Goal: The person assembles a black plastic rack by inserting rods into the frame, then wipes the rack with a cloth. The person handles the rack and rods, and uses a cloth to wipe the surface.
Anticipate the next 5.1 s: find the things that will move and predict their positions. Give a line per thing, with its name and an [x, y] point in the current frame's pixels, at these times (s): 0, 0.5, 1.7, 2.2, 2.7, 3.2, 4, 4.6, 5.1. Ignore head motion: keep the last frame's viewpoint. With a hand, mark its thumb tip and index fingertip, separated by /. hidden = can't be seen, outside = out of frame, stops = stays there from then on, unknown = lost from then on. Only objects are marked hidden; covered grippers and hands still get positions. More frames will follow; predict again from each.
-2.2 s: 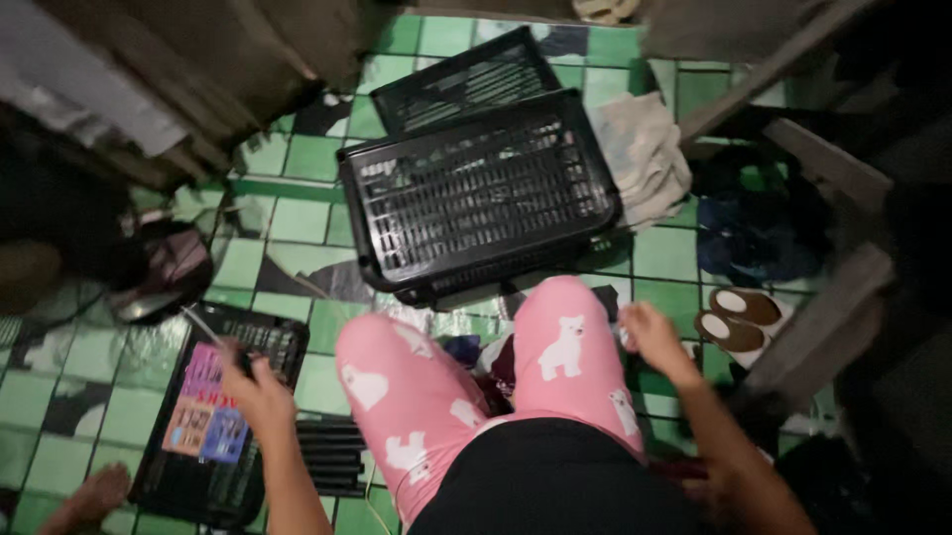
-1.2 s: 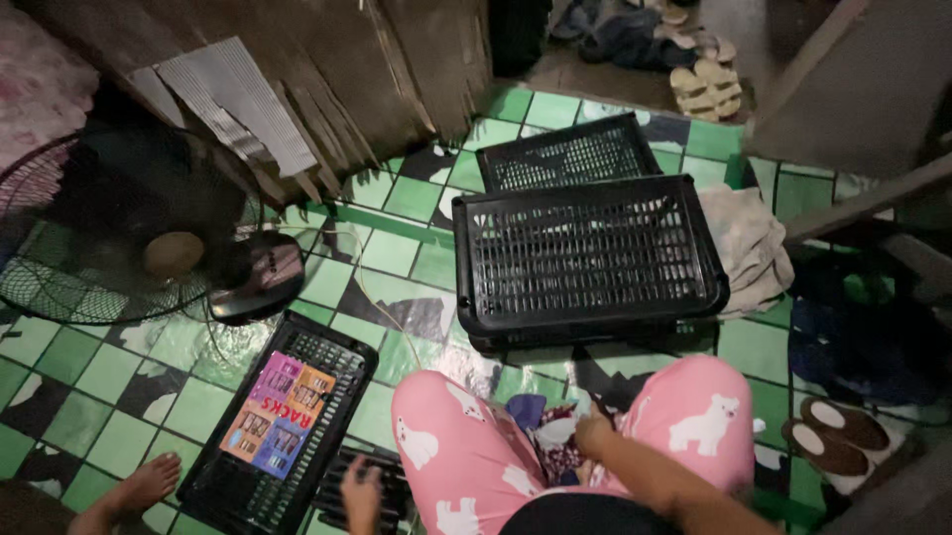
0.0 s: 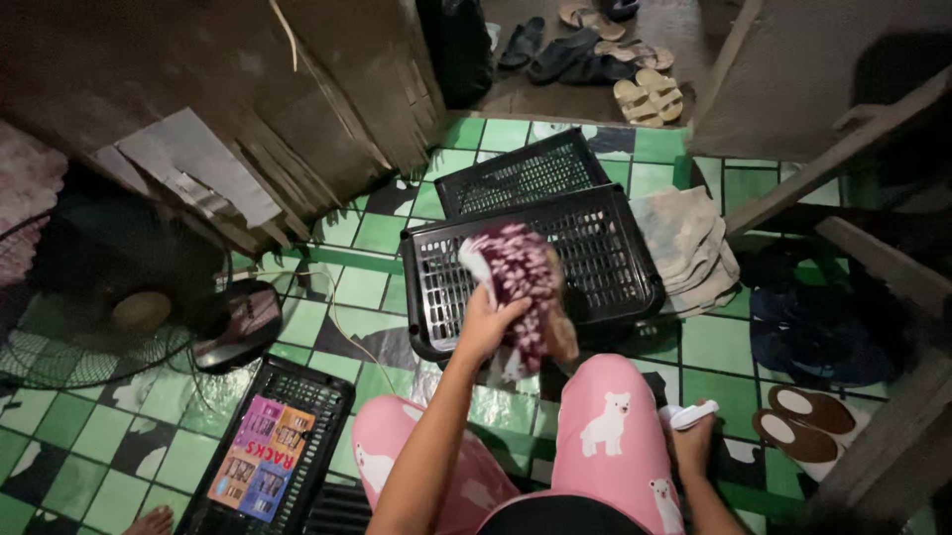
multicolored patchwork cloth: [519, 291] [576, 280] [567, 281] [569, 280] [572, 283] [566, 285] [517, 279] [491, 298] [467, 291]
spray bottle with white trigger: [684, 419] [690, 393] [604, 312] [610, 317] [671, 400] [684, 450] hidden hidden hidden
left hand: [526, 301]/[513, 274] [567, 344]/[559, 308] [552, 338]/[553, 316] [551, 338]/[554, 315] [552, 336]/[554, 318] [529, 326]/[537, 316] [525, 351]/[527, 317] [432, 346]/[414, 308] [428, 348]/[421, 315]
right hand: [671, 402]/[703, 386] [697, 373]/[705, 362] [589, 312]/[602, 293] [593, 319]/[600, 294] [656, 411]/[670, 385] [698, 446]/[715, 421] [540, 245]/[534, 236] [467, 306]/[446, 291] [431, 304]/[422, 285]

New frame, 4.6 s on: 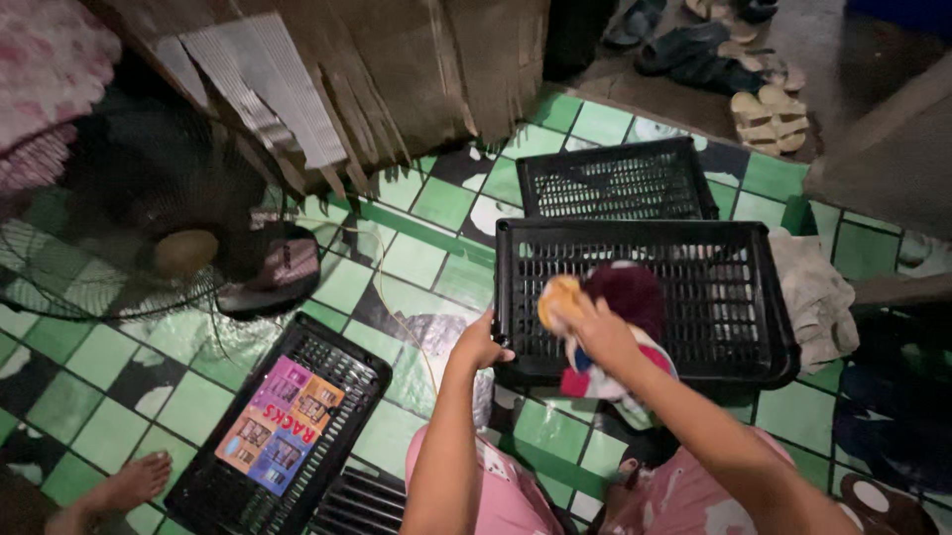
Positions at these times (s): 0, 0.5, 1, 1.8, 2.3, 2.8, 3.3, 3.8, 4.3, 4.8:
black slotted plastic rack: [640, 302] [638, 308] [664, 318] [656, 310] [650, 310] [650, 304] [652, 311] [655, 317] [655, 319] [619, 326]
multicolored patchwork cloth: [607, 330] [573, 311] [579, 324] [709, 319] [622, 359] [619, 358] [621, 358] [625, 361] [632, 365] [732, 331]
left hand: [511, 358]/[494, 308] [511, 363]/[502, 319] [543, 397]/[538, 344] [534, 383]/[529, 373] [530, 392]/[522, 374] [528, 393]/[523, 367] [526, 354]/[533, 374] [535, 362]/[532, 380] [537, 366]/[523, 357] [520, 305]/[499, 287]
right hand: [572, 330]/[552, 307] [525, 314]/[517, 289] [538, 334]/[540, 287] [668, 305]/[673, 292] [582, 420]/[566, 395] [582, 421]/[573, 399] [588, 414]/[566, 393] [588, 418]/[569, 401] [602, 433]/[573, 393] [687, 396]/[686, 343]

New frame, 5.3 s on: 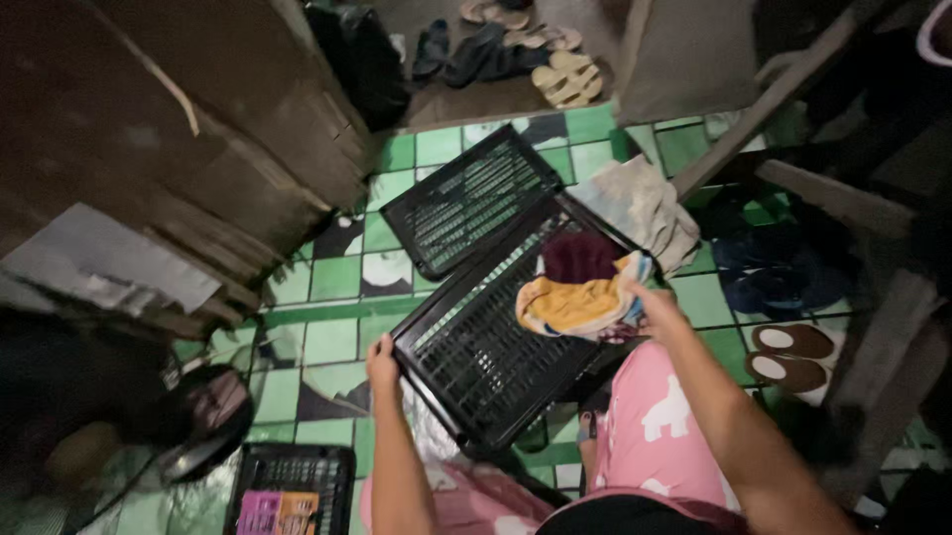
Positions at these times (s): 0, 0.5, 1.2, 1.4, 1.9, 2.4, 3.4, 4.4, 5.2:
black slotted plastic rack: [516, 324] [527, 344] [541, 346] [537, 358] [509, 315] [518, 318] [522, 313] [524, 312] [515, 295]
multicolored patchwork cloth: [583, 288] [583, 288] [583, 288] [583, 288] [583, 288] [583, 288] [583, 288] [537, 251] [475, 304]
left hand: [384, 329]/[387, 331] [429, 404]/[420, 394] [456, 433]/[445, 422] [456, 435]/[448, 433] [463, 404]/[459, 405] [475, 420]/[461, 436] [473, 433]/[455, 399] [455, 327]/[440, 285] [463, 310]/[446, 288]
right hand: [625, 283]/[637, 295] [614, 278]/[631, 270] [613, 317]/[609, 329] [575, 411]/[579, 393] [560, 344]/[562, 323] [597, 396]/[593, 406] [586, 413]/[624, 380] [532, 292]/[535, 273] [483, 330]/[469, 297]

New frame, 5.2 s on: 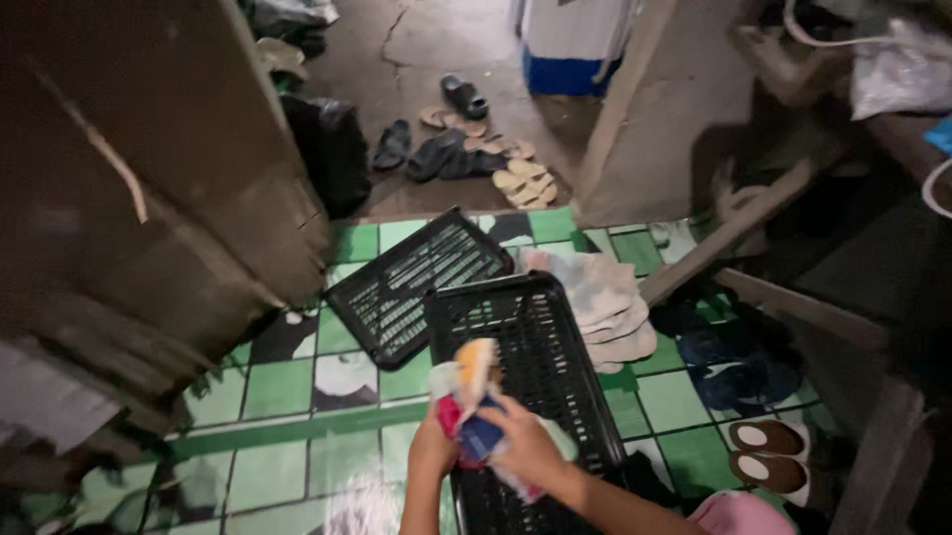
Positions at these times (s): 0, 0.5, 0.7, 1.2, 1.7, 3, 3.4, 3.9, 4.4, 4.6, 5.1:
black slotted plastic rack: [524, 404] [522, 399] [529, 394] [533, 403] [532, 417] [522, 417] [533, 425] [535, 436] stops
multicolored patchwork cloth: [483, 416] [529, 286] [561, 339] [539, 470] [508, 330] [555, 356] [552, 469] [565, 470] [519, 490] [519, 481] [542, 442]
left hand: [459, 419]/[439, 391] [452, 434]/[435, 386] [451, 436]/[434, 389] [462, 420]/[436, 388] [440, 430]/[431, 386] [440, 439]/[428, 392] [474, 464]/[463, 416] outside/[474, 482] outside/[467, 531] outside/[467, 534] outside/[424, 511]
right hand: [492, 449]/[479, 408] [545, 312]/[533, 287] [565, 368]/[563, 328] [541, 502]/[518, 477] [503, 368]/[497, 326] [564, 367]/[554, 348] [579, 519]/[561, 478] outside/[568, 478] outside/[568, 485] [592, 497]/[595, 470] [574, 480]/[574, 425]

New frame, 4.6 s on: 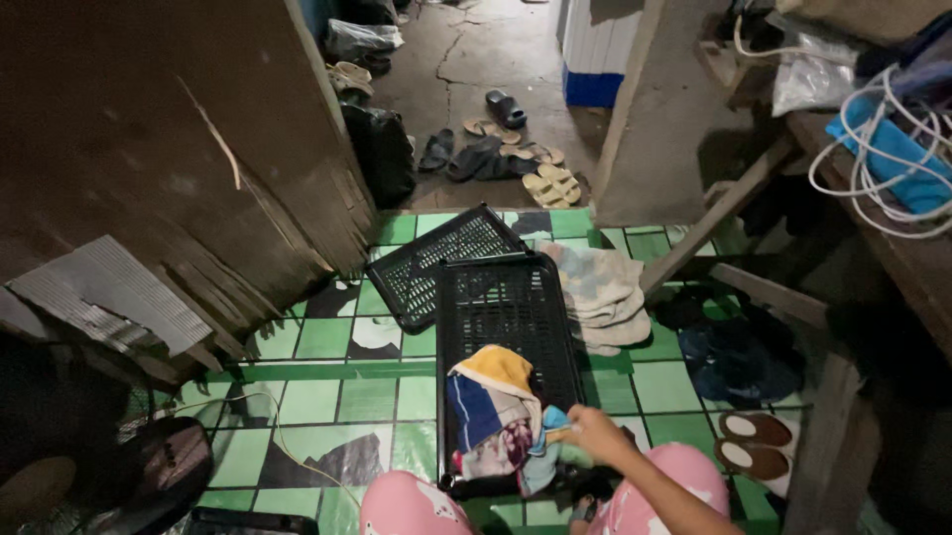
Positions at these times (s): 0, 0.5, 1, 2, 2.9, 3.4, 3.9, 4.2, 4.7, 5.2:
multicolored patchwork cloth: [503, 419] [522, 387] [483, 446] [531, 355] [467, 395] [517, 399] [524, 420] [532, 388] [513, 393] [513, 369]
left hand: [467, 490]/[457, 457] [440, 459]/[423, 433] [425, 394]/[436, 388] [453, 407]/[436, 372] [448, 395]/[443, 366] [444, 393]/[438, 365] [448, 394]/[442, 365] stops
right hand: [561, 433]/[566, 413] [545, 417]/[549, 373] [514, 466]/[511, 451] [527, 371]/[529, 358] [481, 431]/[471, 411] [521, 416]/[518, 411] [561, 446]/[559, 435] [553, 359]/[544, 322] [522, 422]/[501, 394] [507, 346]/[496, 312]

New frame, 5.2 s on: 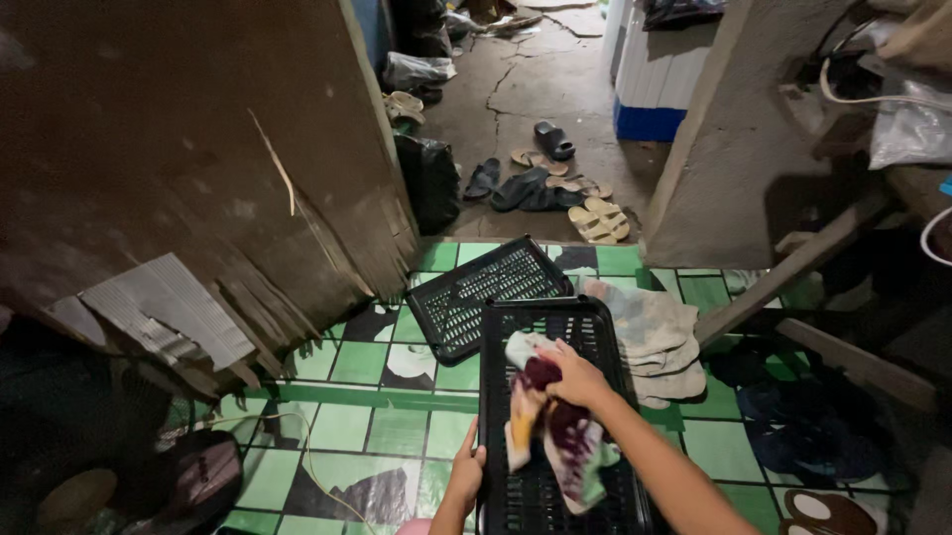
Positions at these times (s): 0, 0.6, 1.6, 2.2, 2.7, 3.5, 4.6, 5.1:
multicolored patchwork cloth: [555, 419] [599, 465] [557, 467] [522, 459] [500, 342] [582, 378] [591, 485] [527, 468]
right hand: [549, 394]/[538, 356] [603, 452]/[563, 424] [570, 477]/[564, 453] [540, 490]/[524, 455] [501, 362]/[497, 331] [581, 388]/[585, 351] [601, 482]/[577, 474] [542, 514]/[535, 475]

